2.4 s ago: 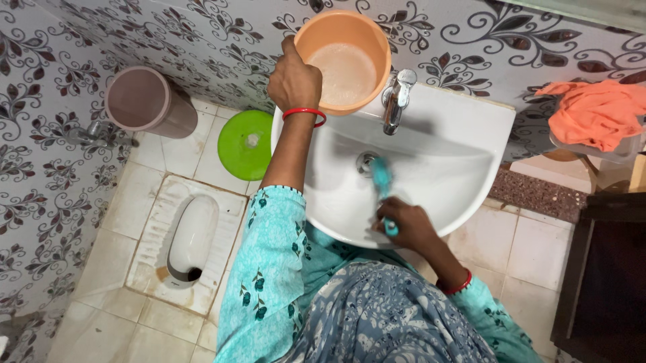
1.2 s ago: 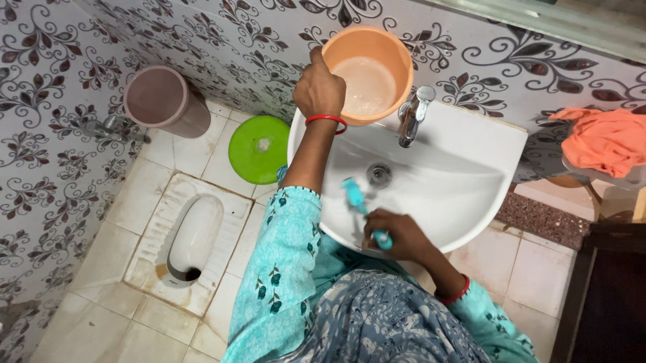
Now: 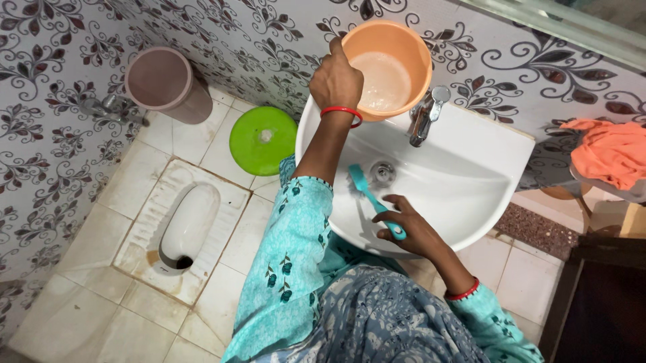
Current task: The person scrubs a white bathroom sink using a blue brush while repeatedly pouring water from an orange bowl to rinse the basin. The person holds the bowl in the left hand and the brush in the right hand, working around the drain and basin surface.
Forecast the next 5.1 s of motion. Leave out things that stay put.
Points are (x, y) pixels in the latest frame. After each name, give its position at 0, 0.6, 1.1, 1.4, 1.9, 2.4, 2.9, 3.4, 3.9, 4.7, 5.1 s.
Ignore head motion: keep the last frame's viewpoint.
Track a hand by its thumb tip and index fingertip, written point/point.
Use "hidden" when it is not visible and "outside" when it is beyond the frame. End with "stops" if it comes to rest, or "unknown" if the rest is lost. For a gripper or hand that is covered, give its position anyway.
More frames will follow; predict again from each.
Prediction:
blue scrub brush: (376, 204) (394, 206) (370, 209) (363, 200) (360, 197) (362, 195) (375, 179) (377, 167) (363, 202) (357, 185) (368, 205)
right hand: (378, 236)/(377, 220) (403, 238)/(396, 218) (404, 245)/(387, 217) (394, 229)/(379, 205) (387, 227)/(372, 203) (383, 221)/(374, 201) (391, 205)/(384, 187) (397, 196)/(390, 175) (402, 228)/(375, 206) (378, 212)/(368, 193) (393, 244)/(383, 212)

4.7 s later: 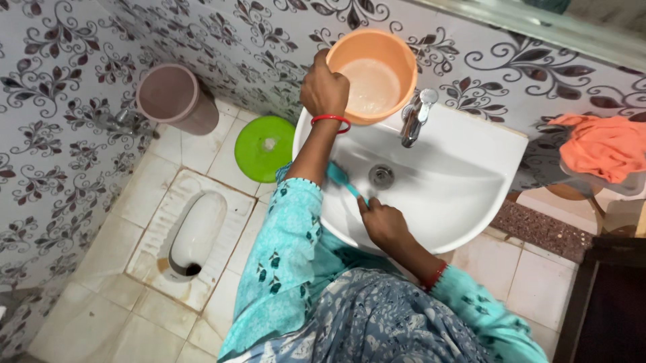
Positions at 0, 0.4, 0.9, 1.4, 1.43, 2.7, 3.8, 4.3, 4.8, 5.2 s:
blue scrub brush: (352, 190) (363, 209) (364, 205) (357, 185) (362, 181) hidden (357, 214) (362, 217) (360, 206) (355, 209)
left hand: (330, 76)/(324, 50) (342, 68)/(325, 44) (351, 232)/(338, 188) (359, 237)/(350, 211) (358, 239)/(348, 212) (401, 157)/(398, 136) (385, 129)/(355, 83) (385, 128)/(355, 85) (397, 125)/(353, 53) (389, 91)/(340, 48)
right hand: (373, 215)/(363, 197) (388, 247)/(378, 215) (390, 227)/(379, 210) (372, 211)/(370, 197) (374, 210)/(372, 197) (369, 214)/(366, 207) (398, 246)/(375, 221) (401, 248)/(382, 225) (397, 234)/(376, 210) (388, 234)/(374, 214)

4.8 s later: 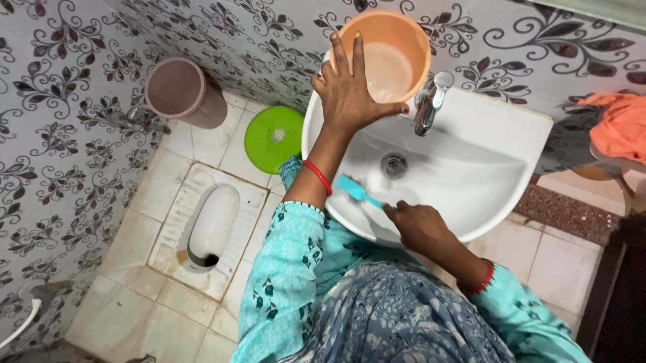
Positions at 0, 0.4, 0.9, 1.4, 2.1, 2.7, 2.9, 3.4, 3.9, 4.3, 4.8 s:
blue scrub brush: (370, 199) (366, 202) (367, 197) (380, 188) (383, 201) (371, 200) (376, 162) (371, 175) (372, 177) (376, 172) (382, 177)
left hand: (406, 112)/(355, 36) (396, 76)/(341, 32) (377, 77)/(345, 38) (378, 79)/(334, 36) (381, 81)/(338, 37) (380, 83)/(336, 41) stops
right hand: (410, 226)/(388, 202) (401, 227)/(385, 206) (391, 222)/(382, 206) (400, 215)/(391, 197) (408, 220)/(401, 208) (395, 221)/(386, 207) (392, 185)/(384, 168) (398, 202)/(379, 179) (391, 198)/(383, 182) (386, 198)/(384, 189) (390, 205)/(391, 198)

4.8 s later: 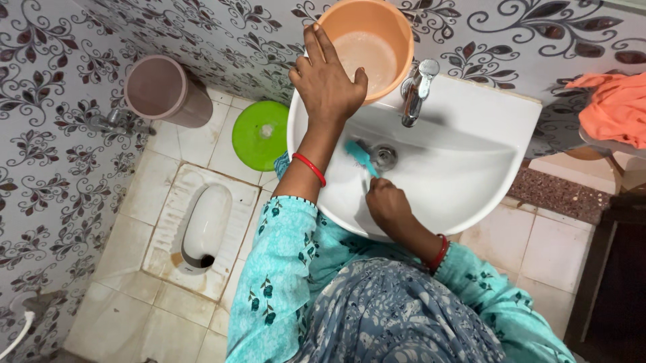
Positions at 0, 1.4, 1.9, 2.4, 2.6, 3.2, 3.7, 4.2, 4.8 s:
blue scrub brush: (369, 167) (381, 164) (364, 178) (353, 176) (376, 207) (392, 214) (386, 189) (384, 179) (403, 189)
right hand: (379, 195)/(380, 187) (391, 186)/(390, 180) (399, 201)/(380, 184) (391, 197)/(365, 179) (437, 217)/(396, 205) (451, 222)/(411, 212) (428, 210)/(403, 189) (395, 204)/(392, 194) (400, 204)/(405, 203)

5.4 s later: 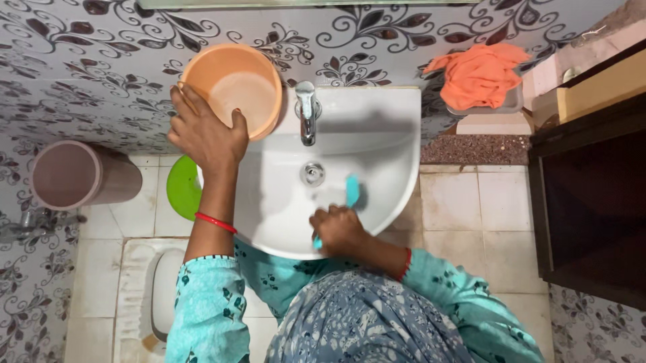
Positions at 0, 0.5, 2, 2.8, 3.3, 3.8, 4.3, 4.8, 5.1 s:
blue scrub brush: (342, 207) (349, 207) (320, 217) (330, 207) (349, 174) (344, 200) (351, 201) (386, 172) (358, 175)
orange plastic bowl: (231, 93) (232, 96) (241, 102) (237, 94) (237, 88) (237, 89) (236, 96) (231, 99) (230, 102)
left hand: (237, 114)/(181, 86) (237, 118)/(178, 90) (263, 146)/(191, 93) (246, 149)/(178, 80) (247, 140)/(182, 76) (249, 141)/(181, 80) (246, 152)/(174, 86) (245, 156)/(170, 91) (244, 157)/(169, 92)
right hand: (317, 240)/(318, 230) (328, 237)/(328, 231) (325, 236)/(325, 230) (313, 232)/(317, 228) (316, 198)/(316, 192) (312, 222)/(312, 217) (324, 224)/(323, 216) (394, 211)/(388, 202) (376, 204)/(368, 198)

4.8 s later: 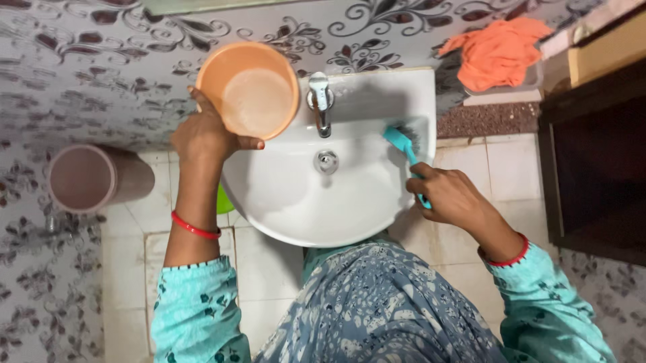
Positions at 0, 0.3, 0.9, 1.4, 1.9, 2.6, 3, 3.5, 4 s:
blue scrub brush: (412, 159) (382, 164) (408, 188) (363, 201) (321, 219) (309, 209) (286, 188) (285, 185) (309, 181)
orange plastic bowl: (247, 92) (247, 95) (250, 99) (247, 101) (249, 101) (252, 100) (256, 102) (250, 102) (244, 103)
left hand: (265, 151)/(184, 88) (264, 152)/(183, 89) (266, 153)/(185, 91) (265, 152)/(184, 94) (268, 153)/(186, 98) (275, 156)/(190, 98) (279, 156)/(195, 101) (273, 155)/(192, 103) (268, 154)/(186, 94)
right hand: (422, 200)/(416, 191) (402, 193)/(394, 187) (430, 199)/(423, 195) (376, 202)/(375, 198) (341, 223)/(335, 213) (329, 213)/(324, 206) (299, 202)/(296, 195) (298, 203)/(296, 197) (321, 206)/(319, 199)

